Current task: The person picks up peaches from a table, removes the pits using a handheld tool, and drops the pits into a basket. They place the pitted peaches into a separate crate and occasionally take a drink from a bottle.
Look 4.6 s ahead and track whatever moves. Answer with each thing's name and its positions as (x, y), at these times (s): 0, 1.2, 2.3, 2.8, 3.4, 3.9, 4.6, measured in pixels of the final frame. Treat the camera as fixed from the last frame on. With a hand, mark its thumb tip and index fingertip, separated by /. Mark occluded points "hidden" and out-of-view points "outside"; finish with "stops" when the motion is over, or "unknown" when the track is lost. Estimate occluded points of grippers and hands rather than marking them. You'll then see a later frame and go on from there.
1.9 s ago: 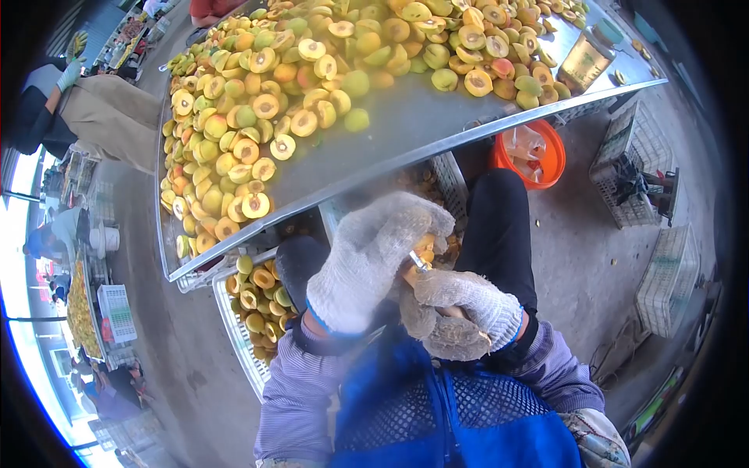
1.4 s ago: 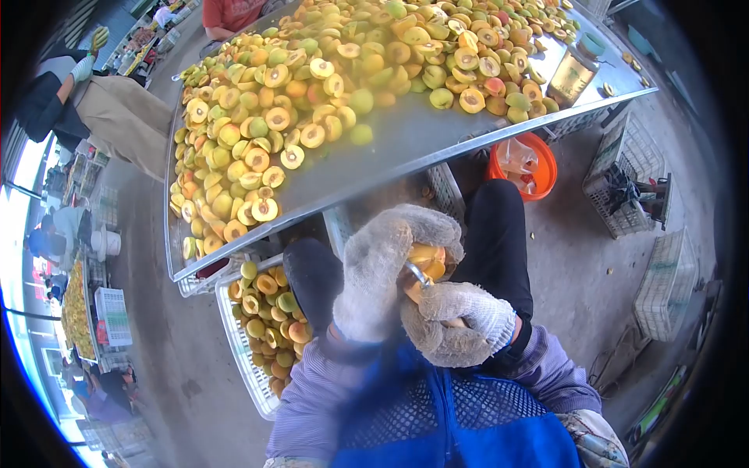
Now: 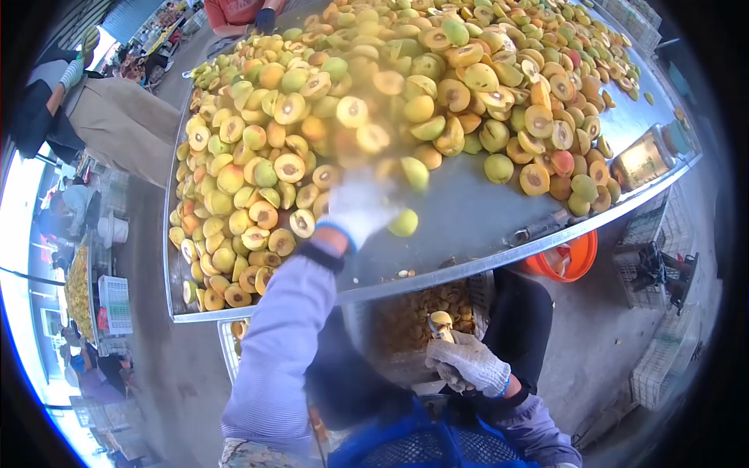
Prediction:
pitting tool with metal loop and wooden handle: (444, 332) (451, 348) (425, 384) (427, 384) (425, 401) (437, 406) (420, 400)
large yellow peach half: hidden (418, 211) (433, 349) (391, 337) (402, 391) (420, 403) (396, 401)
round yellow-green peach: (413, 174) (475, 219) stops
left hand: (400, 210)/(388, 189) (433, 224)/(417, 199) (438, 352)/(420, 325) (410, 347)/(387, 319) (376, 374)/(414, 350) (428, 418)/(431, 366) (378, 401)/(386, 359)
right hand: (432, 345)/(436, 360) (438, 358)/(439, 368) (412, 397)/(426, 386) (415, 403)/(427, 383) (408, 421)/(425, 404) (415, 427)/(416, 413) (402, 419)/(411, 402)

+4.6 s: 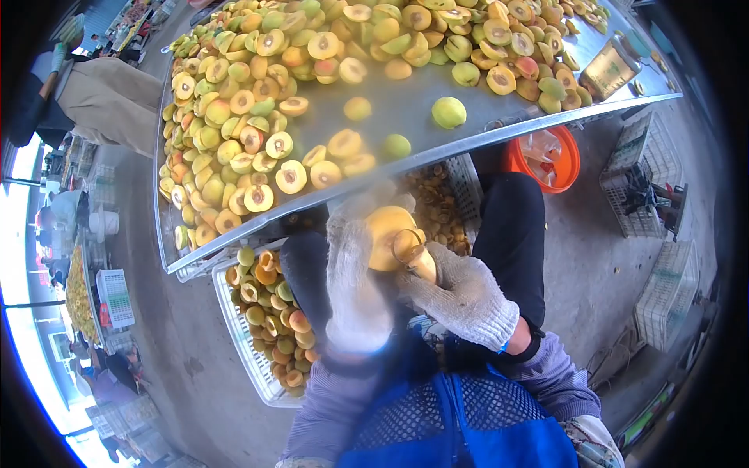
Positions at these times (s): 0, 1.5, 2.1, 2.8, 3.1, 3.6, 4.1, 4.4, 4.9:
pitting tool with metal loop and wooden handle: (419, 260) (427, 270) (427, 267) (432, 267) (437, 250) (428, 254) (450, 262) (459, 245) (444, 243)
large yellow peach half: (390, 238) (410, 251) (404, 250) (412, 248) (424, 221) (409, 236) (432, 225) (430, 227) (428, 230)
left hand: (368, 228)/(373, 193) (434, 225)/(433, 208) (410, 221)/(412, 207) (425, 234)/(445, 212) (414, 216)/(419, 184) (383, 223)/(396, 192) (434, 236)/(439, 192) (463, 221)/(455, 174) (431, 201)/(444, 179)
right hand: (402, 283)/(410, 269) (409, 294)/(408, 286) (408, 290)/(414, 274) (411, 289)/(406, 288) (415, 268)/(415, 267) (408, 275)/(416, 266) (425, 286)/(412, 292) (442, 265)/(442, 291) (425, 259)/(424, 289)

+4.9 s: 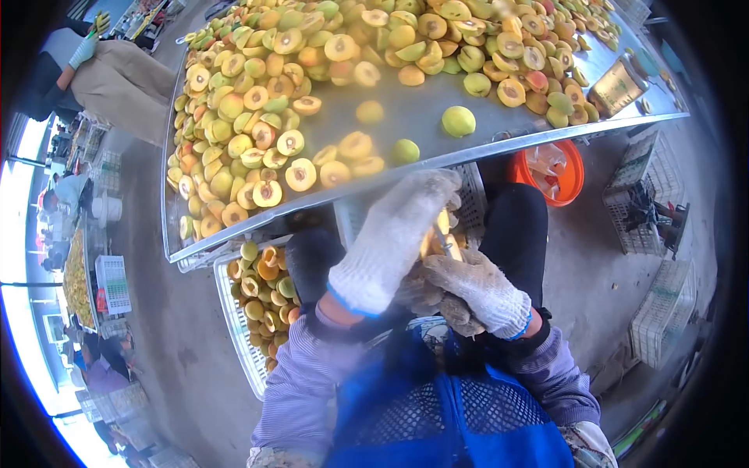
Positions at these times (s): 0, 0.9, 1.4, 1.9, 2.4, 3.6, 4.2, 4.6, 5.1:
pitting tool with metal loop and wooden handle: (449, 246) hidden hidden (430, 273) (427, 282) (406, 273) (406, 244) (391, 233) (414, 257)
large yellow peach half: (435, 232) (417, 213) (412, 222) (406, 233) (423, 260) (386, 245) hidden hidden hidden
pale yellow peach half with dark pit: (300, 174) (300, 174) (300, 174) (300, 174) (300, 174) (300, 174) (306, 173) (360, 200) (396, 217)
left hand: (440, 204)/(452, 184) (436, 219)/(426, 193) (430, 235)/(429, 223) (427, 237)/(436, 214) (421, 244)/(439, 226) (393, 248)/(383, 205) (313, 181)/(301, 167) (321, 180)/(356, 168) (390, 219)/(393, 189)
right hand: (431, 260)/(428, 289) (426, 252)/(422, 254) (408, 278)/(407, 258) (428, 300)/(428, 320) (428, 314)/(402, 304) (383, 284)/(391, 294) (392, 261)/(390, 267) (374, 252)/(385, 251) (391, 274)/(394, 274)

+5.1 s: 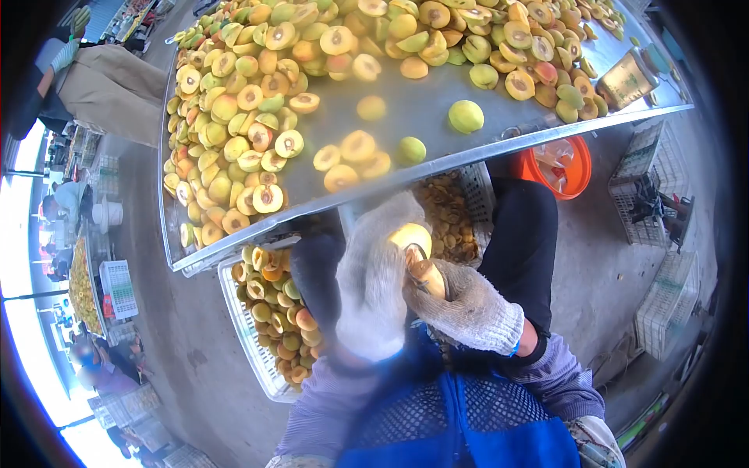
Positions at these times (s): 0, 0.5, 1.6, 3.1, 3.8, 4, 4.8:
pitting tool with metal loop and wooden handle: (426, 274) (448, 288) (464, 262) (445, 251) (441, 256) (444, 250) (431, 267)
pale yellow peach half with dark pit: (410, 243) hidden (338, 248) hidden hidden hidden hidden
green-skinned peach half: (326, 157) (326, 157) (326, 157) (326, 157) (334, 148) (336, 146) (380, 221)
left hand: (403, 246)/(404, 208) (456, 249)/(453, 220) (321, 223)/(334, 209) (242, 219)/(258, 182) (330, 147)/(328, 128) (340, 154)/(331, 133) (373, 200)/(392, 178)
right hand: (404, 295)/(405, 290) (430, 316)/(417, 327) (468, 289)/(447, 291) (425, 265)/(431, 282) (423, 281)/(419, 285) (423, 271)/(427, 286) (415, 287)/(425, 278)

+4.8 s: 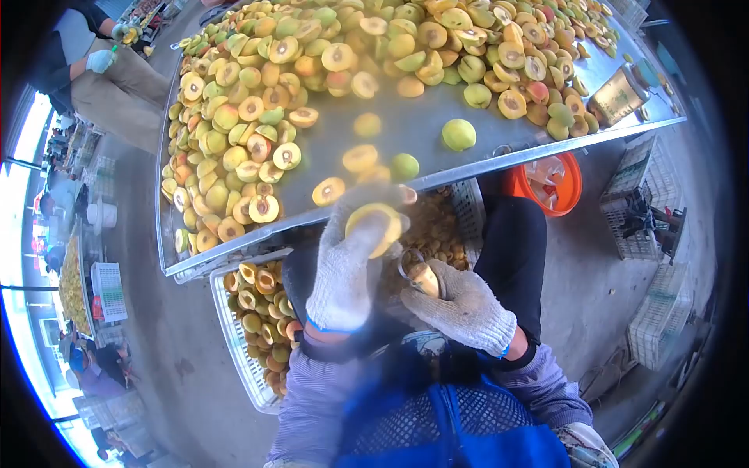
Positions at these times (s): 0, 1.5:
pitting tool with metal loop and wooden handle: (421, 276) (449, 308)
left hand: (368, 208)/(386, 189) (462, 277)/(460, 255)
right hand: (406, 295)/(416, 287) (428, 337)/(418, 342)

